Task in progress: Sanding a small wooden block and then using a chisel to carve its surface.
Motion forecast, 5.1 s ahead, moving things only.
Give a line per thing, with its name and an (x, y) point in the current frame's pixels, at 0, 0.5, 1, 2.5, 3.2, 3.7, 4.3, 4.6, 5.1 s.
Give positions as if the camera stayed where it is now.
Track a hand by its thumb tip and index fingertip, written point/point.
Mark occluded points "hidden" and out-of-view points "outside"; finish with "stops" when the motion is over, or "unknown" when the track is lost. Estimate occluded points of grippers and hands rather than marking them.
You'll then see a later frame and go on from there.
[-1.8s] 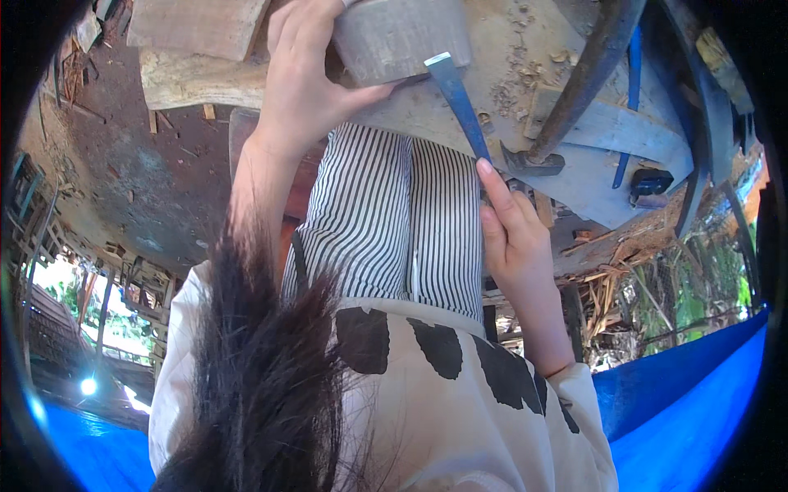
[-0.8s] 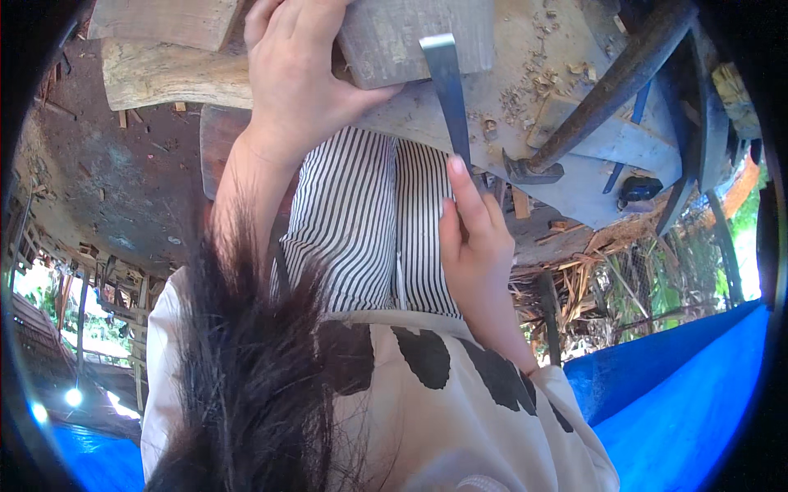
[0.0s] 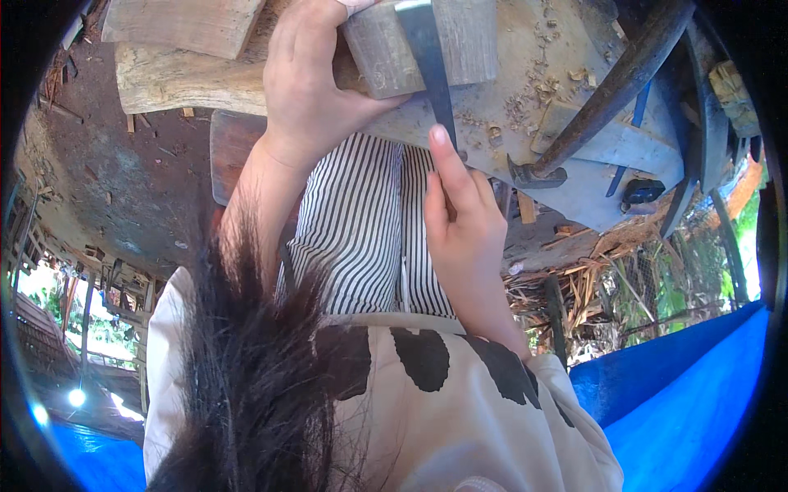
small wooden block: (421, 44) (429, 43) (424, 40) (436, 26) (433, 38) (433, 38) (433, 38) (433, 38) (432, 49)
wood-handled chisel: (446, 125) (444, 156) (434, 135) (453, 114) (520, 137) (494, 126) (484, 122) (482, 120) (527, 144)
left hand: (409, 77)/outside (405, 72)/outside (398, 66)/outside (408, 69)/(337, 0) (398, 64)/(360, 3) (387, 20)/outside (354, 17)/(370, 18) outside (403, 94)/(366, 22)
right hand: (429, 186)/(429, 134) (427, 211)/(428, 164) (423, 194)/(417, 144) (444, 167)/(435, 121) (491, 190)/(505, 143) (477, 184)/(488, 135) (476, 186)/(484, 137) (464, 183)/(479, 133) (501, 202)/(518, 155)

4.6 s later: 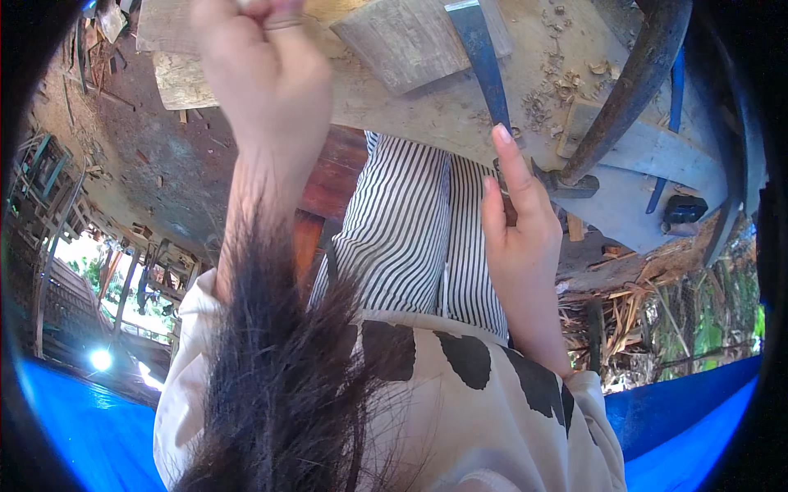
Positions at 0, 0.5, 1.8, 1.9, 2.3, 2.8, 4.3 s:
small wooden block: (419, 39) (434, 47) (475, 92) stops
wood-handled chisel: (500, 121) (548, 147) (504, 183) (497, 178) (497, 165) (511, 93) (511, 152)
left hand: outside (417, 94)/(359, 26) (458, 132)/(428, 44) (457, 132)/(428, 46) (471, 121)/(430, 42) (461, 124)/(432, 38) (452, 120)/(433, 45)
right hand: (484, 187)/(495, 133) (520, 209)/(538, 158) (477, 230)/(485, 191) (470, 226)/(480, 186) (470, 221)/(487, 175) (499, 177)/(510, 116) (495, 206)/(509, 161)

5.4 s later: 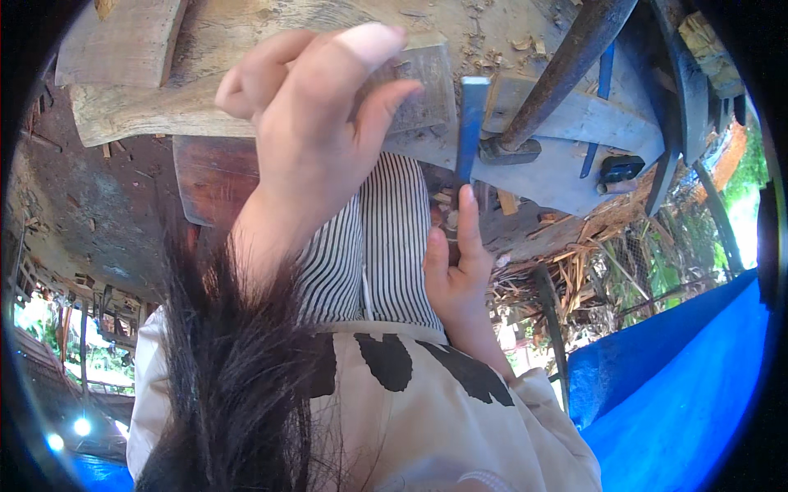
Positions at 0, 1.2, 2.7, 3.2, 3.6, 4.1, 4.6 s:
small wooden block: (412, 84) (412, 84) (375, 90) (361, 85) (362, 193) (296, 352) (298, 270)
wood-handled chisel: (463, 180) (433, 181) (498, 182) stops
left hand: (411, 91)/(380, 31) (353, 61)/(398, 32) (419, 111)/(275, 1) (410, 124)/(261, 3) (412, 239)/(307, 102) (336, 414)/(253, 265) (320, 293)/(249, 174)
right hand: (433, 229)/(465, 184) (404, 237)/(429, 192) (442, 64)/(448, 51) (432, 107)/(447, 95) (411, 224)/(430, 225) (406, 285)/(415, 284) (358, 285)/(357, 259)

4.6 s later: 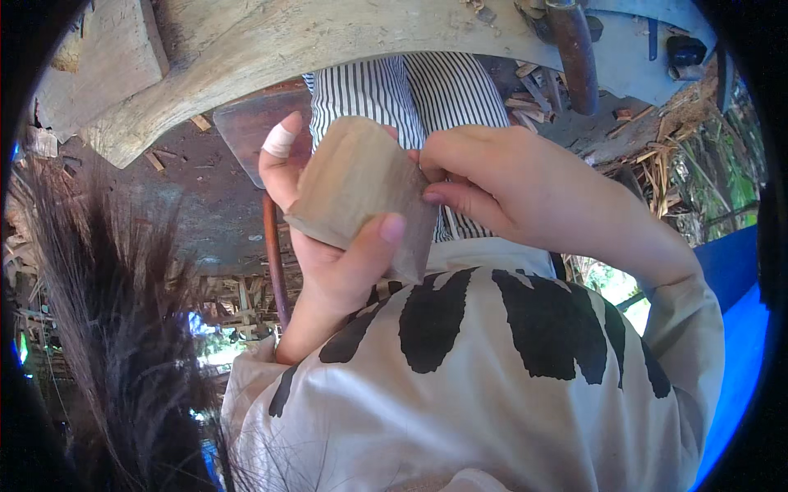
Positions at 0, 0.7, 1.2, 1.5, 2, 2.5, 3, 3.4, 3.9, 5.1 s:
small wooden block: (363, 197) (395, 215) (361, 133) outside outside outside outside outside outside outside
wood-handled chisel: (570, 43) (570, 43) (570, 43) outside (606, 40) (489, 51) (471, 8) (472, 9) outside outside
left hand: (389, 216)/(281, 114) (443, 230)/(303, 140) (351, 153)/(270, 38) (197, 13)/(109, 71) outside outside outside outside outside outside
right hand: (435, 199)/(429, 170) (464, 216)/(477, 203) (510, 148)/(495, 137) (552, 16)/outside (599, 76)/(597, 26) (513, 120)/(498, 45) (473, 73)/(466, 12) (473, 77)/(466, 15) (472, 51)/outside (484, 65)/(468, 2)

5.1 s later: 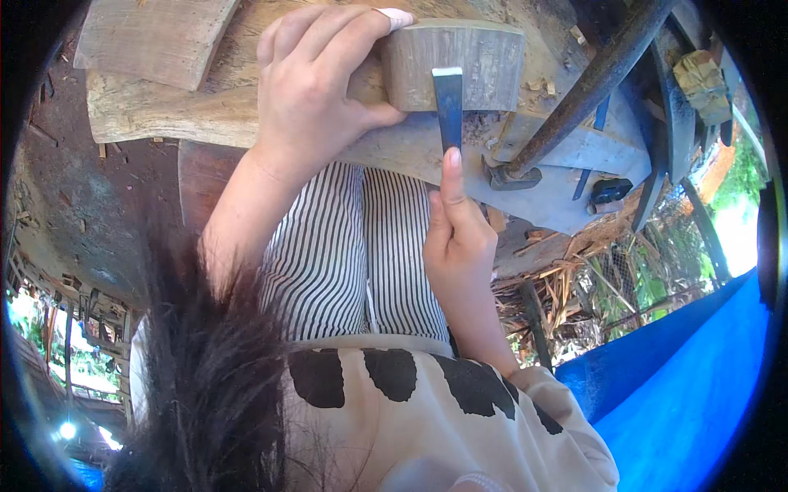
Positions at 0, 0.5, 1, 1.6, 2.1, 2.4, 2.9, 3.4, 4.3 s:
small wooden block: (453, 66) (452, 68) (454, 68) (469, 79) (469, 79) (469, 79) (442, 80) (446, 83) (451, 77)
wood-handled chisel: (452, 145) (455, 109) (452, 140) (455, 163) (447, 168) (438, 174) (449, 176) (455, 171) (463, 131)
left hand: (378, 96)/(395, 19) (380, 94)/(407, 17) (375, 91)/(402, 17) (401, 110)/outside (474, 41)/(522, 33) outside (398, 112)/(414, 11) (393, 104)/(408, 27) (393, 108)/(415, 30)
right hand: (439, 195)/(450, 147) (430, 171)/(446, 116) (430, 190)/(451, 136) (434, 213)/(453, 166) (425, 220)/(446, 175) (419, 227)/(439, 183) (431, 225)/(454, 182) (454, 225)/(457, 179) (450, 190)/(461, 138)

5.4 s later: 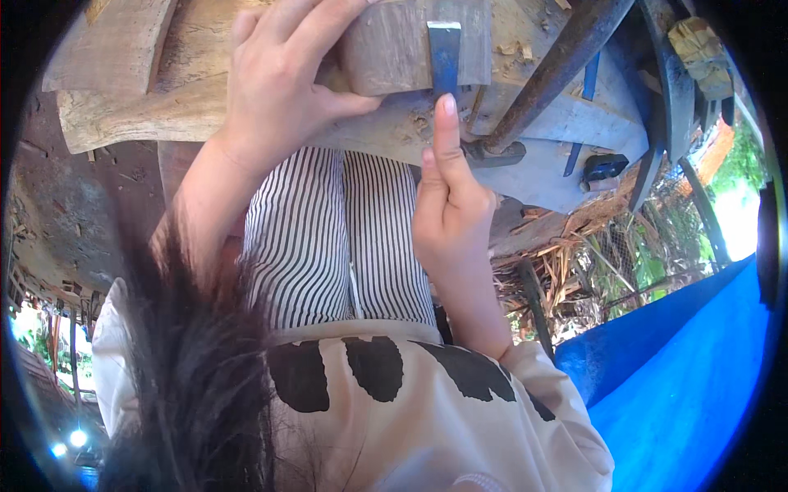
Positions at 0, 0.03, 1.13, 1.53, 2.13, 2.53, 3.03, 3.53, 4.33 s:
small wooden block: (414, 44) (414, 46) (402, 39) (407, 61) (461, 60) (461, 60) (461, 60) (407, 57) (302, 103)
wood-handled chisel: (445, 91) (442, 89) (455, 37) (495, 149) (437, 150) (433, 147) (428, 147) (496, 139) (513, 44)
left hand: (360, 93)/outside (361, 93)/outside (329, 70)/outside (370, 79)/outside (441, 35)/(460, 19) (421, 23)/(429, 12) outside (397, 101)/outside (307, 151)/(207, 15)
right hand: (433, 159)/(445, 100) (430, 159)/(443, 99) (440, 119)/(463, 49) (477, 194)/(501, 142) (428, 210)/(439, 159) (421, 208)/(434, 157) (419, 209)/(431, 158) (477, 166)/(511, 121) (381, 122)/(395, 107)

